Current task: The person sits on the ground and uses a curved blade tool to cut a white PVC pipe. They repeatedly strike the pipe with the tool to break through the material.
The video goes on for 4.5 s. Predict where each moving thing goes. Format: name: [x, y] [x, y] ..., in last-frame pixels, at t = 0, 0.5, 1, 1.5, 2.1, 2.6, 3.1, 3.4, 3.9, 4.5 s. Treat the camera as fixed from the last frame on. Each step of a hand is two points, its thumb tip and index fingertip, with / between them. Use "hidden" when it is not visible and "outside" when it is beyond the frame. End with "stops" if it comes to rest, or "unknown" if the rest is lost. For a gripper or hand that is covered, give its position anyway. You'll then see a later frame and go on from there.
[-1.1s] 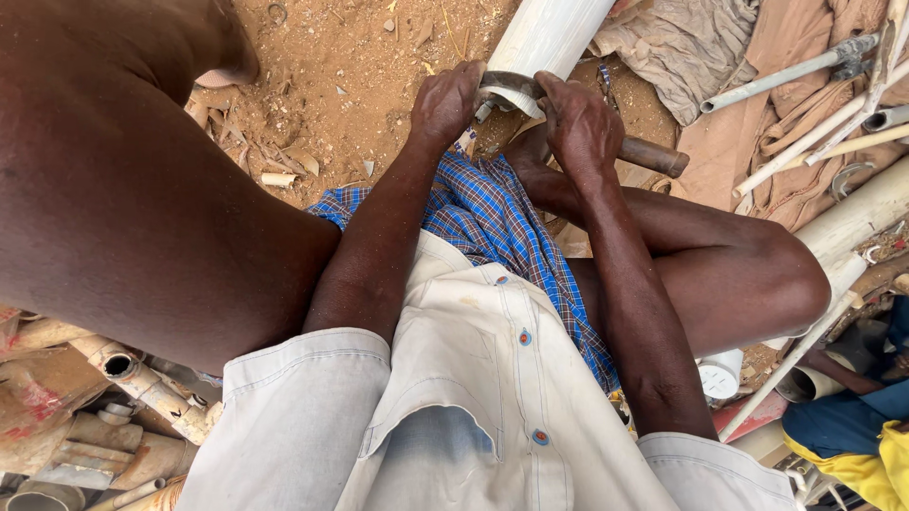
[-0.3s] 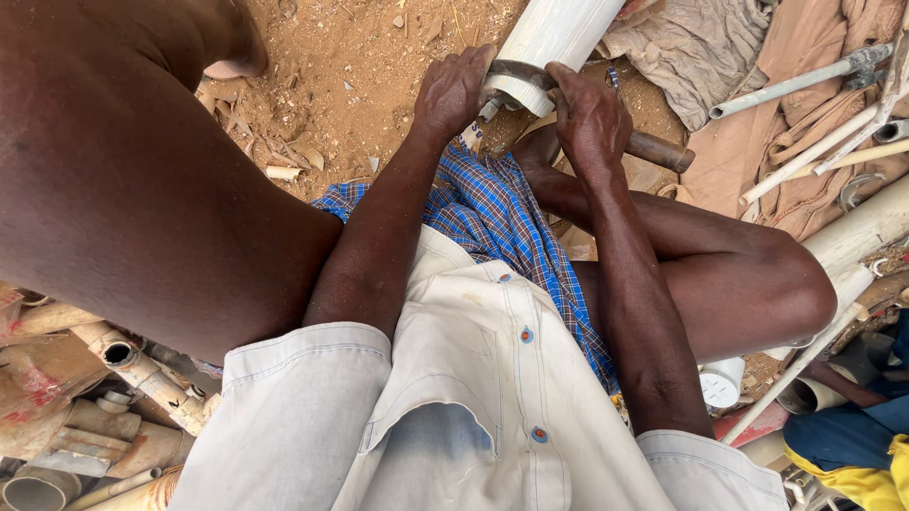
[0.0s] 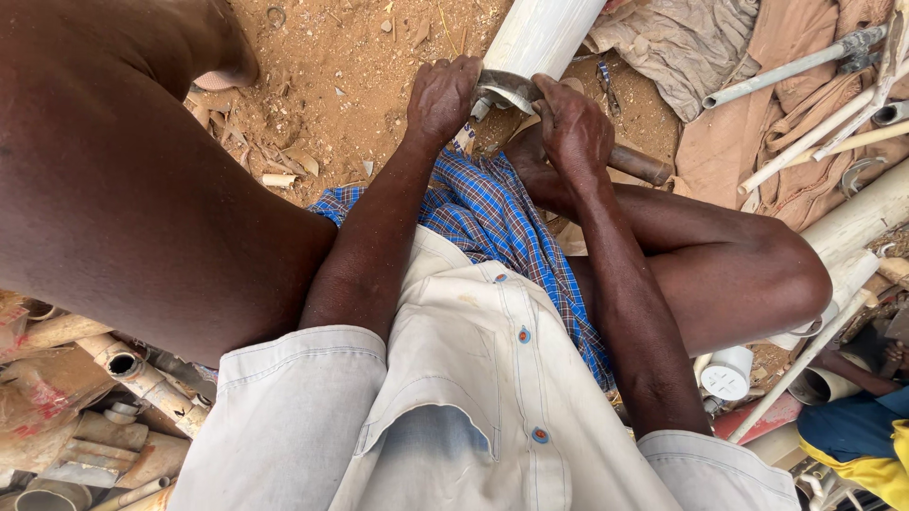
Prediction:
curved sickle blade with wooden handle: [525, 88] [527, 77] [527, 84] [528, 85] [531, 74] [516, 101] [529, 81] [524, 85] [524, 94] [559, 74]
left hand: [473, 86]/[474, 75] [476, 84]/[475, 49] [477, 86]/[471, 60] [477, 80]/[478, 58] [478, 80]/[474, 44] [470, 85]/[466, 80] [486, 76]/[484, 47] [481, 48]/[478, 56] [477, 73]/[469, 87] [484, 19]/[475, 20]
right hand: [538, 104]/[539, 79] [540, 88]/[540, 63] [537, 97]/[539, 73] [541, 100]/[545, 76] [543, 83]/[544, 59] [529, 115]/[531, 89] [536, 93]/[541, 69] [537, 90]/[538, 66] [540, 111]/[536, 91] [552, 110]/[578, 62]

